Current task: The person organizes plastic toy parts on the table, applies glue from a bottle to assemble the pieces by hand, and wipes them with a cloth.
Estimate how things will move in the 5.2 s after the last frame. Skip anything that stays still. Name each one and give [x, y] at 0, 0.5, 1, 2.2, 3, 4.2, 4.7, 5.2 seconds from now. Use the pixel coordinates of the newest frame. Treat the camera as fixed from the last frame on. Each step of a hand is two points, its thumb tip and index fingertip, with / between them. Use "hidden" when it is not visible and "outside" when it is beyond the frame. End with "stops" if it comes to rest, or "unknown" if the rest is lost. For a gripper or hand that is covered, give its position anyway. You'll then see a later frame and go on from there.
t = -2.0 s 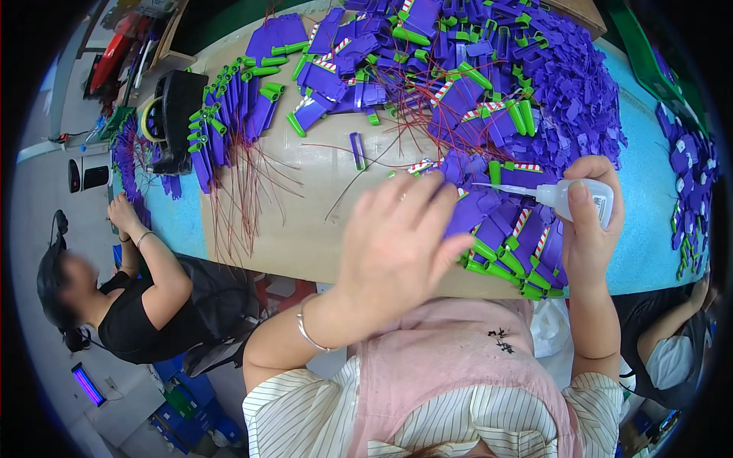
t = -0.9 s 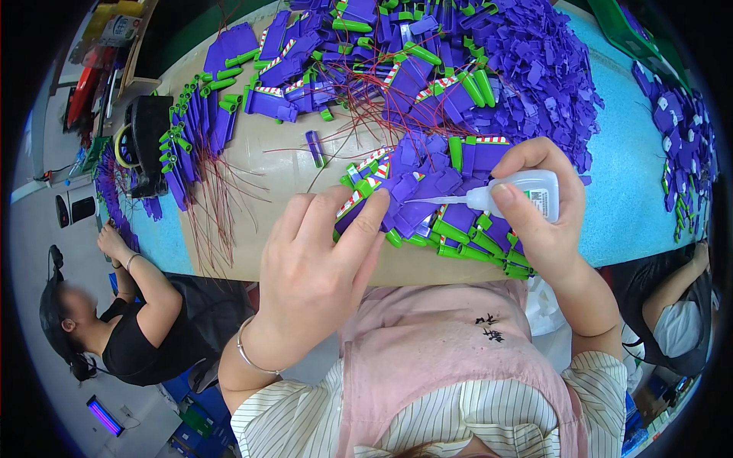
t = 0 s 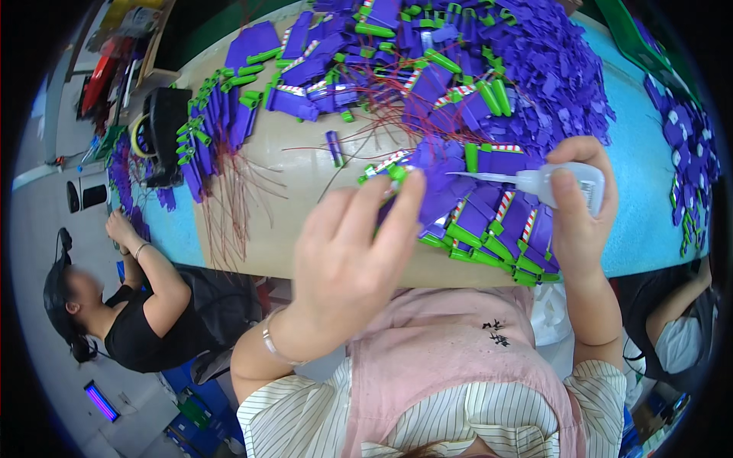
white glue bottle: [564, 187] [558, 186] [551, 185] [559, 184] [560, 179] [544, 198] [560, 181] [615, 169]
purple and green toy wing: [399, 195] [421, 208] [421, 208] hidden hidden hidden hidden hidden
purple and green toy wing: [291, 103] [294, 104] [389, 200] [424, 204] [455, 225] stops
purple and green toy wing: [330, 97] [330, 97] [330, 97] [330, 97] [329, 134] [392, 214] [393, 212] [431, 202]
left hand: [406, 234]/[417, 184] [284, 119]/[277, 103] [364, 222]/[372, 179] [426, 241]/[423, 194] [330, 171]/[303, 120] [376, 245]/[410, 201] [376, 243]/[413, 199] [427, 235]/[422, 189]
right hand: [546, 169]/[552, 158] [540, 169]/[546, 159] [528, 170]/[535, 160] [542, 167]/[547, 158] [547, 162]/[547, 157] [508, 191]/[522, 171] [547, 167]/[543, 154] [607, 167]/[616, 149]

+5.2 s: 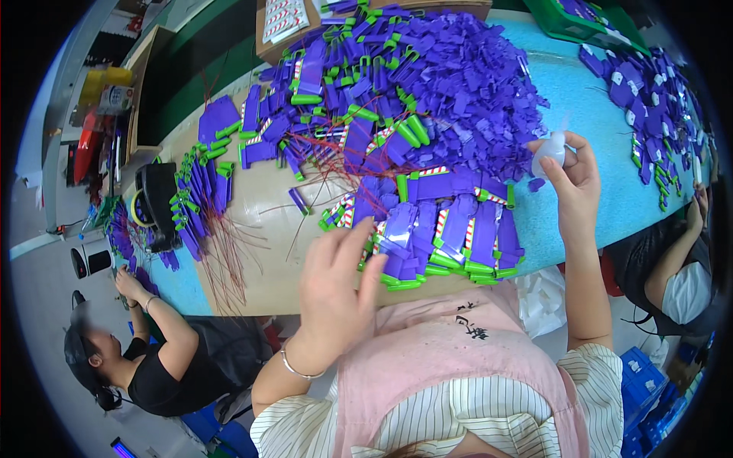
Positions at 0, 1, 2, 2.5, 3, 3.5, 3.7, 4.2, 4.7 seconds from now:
white glue bottle: [550, 156] [557, 80] [560, 69] stops
crumpled off-white cloth: hidden outside [338, 208] [269, 128] [229, 44] [229, 44] [229, 44] [229, 44] [234, 8]
purple and green toy wing: [428, 185] [428, 185] [428, 185] [428, 185] [446, 181] [443, 162] [378, 130] [278, 101] hidden
left hand: [379, 259]/[366, 224] outside [383, 236]/[405, 217] [314, 23]/[335, 12] [434, 179]/[434, 153] [442, 180]/[440, 136] [391, 171]/[379, 112] [290, 98]/[273, 83] [231, 6]/outside
right hand: [543, 156]/[551, 135] [544, 82]/[555, 69] [392, 289]/[373, 269] [436, 258]/[422, 239] [509, 213]/[500, 188] [509, 200]/[502, 178] [512, 199]/[504, 182] [518, 202]/[514, 188] [517, 208]/[513, 180]

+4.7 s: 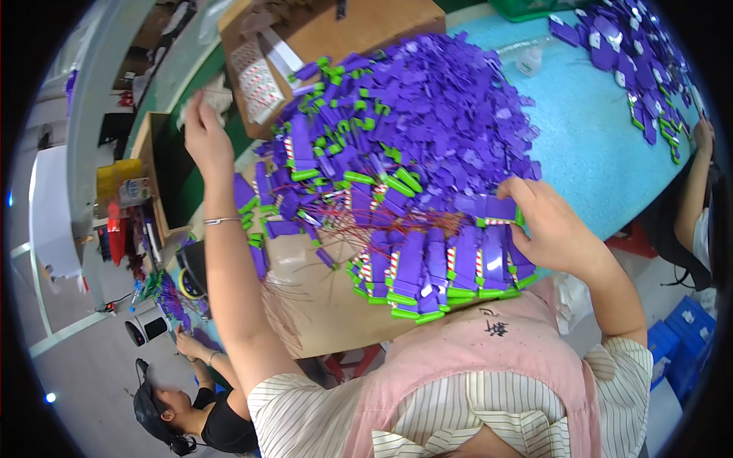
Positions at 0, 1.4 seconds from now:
purple and green toy wing: [490, 208] [485, 275]
left hand: [207, 102]/[203, 92] [453, 302]/[436, 276]
right hand: [519, 223]/[508, 200] [537, 265]/[539, 233]

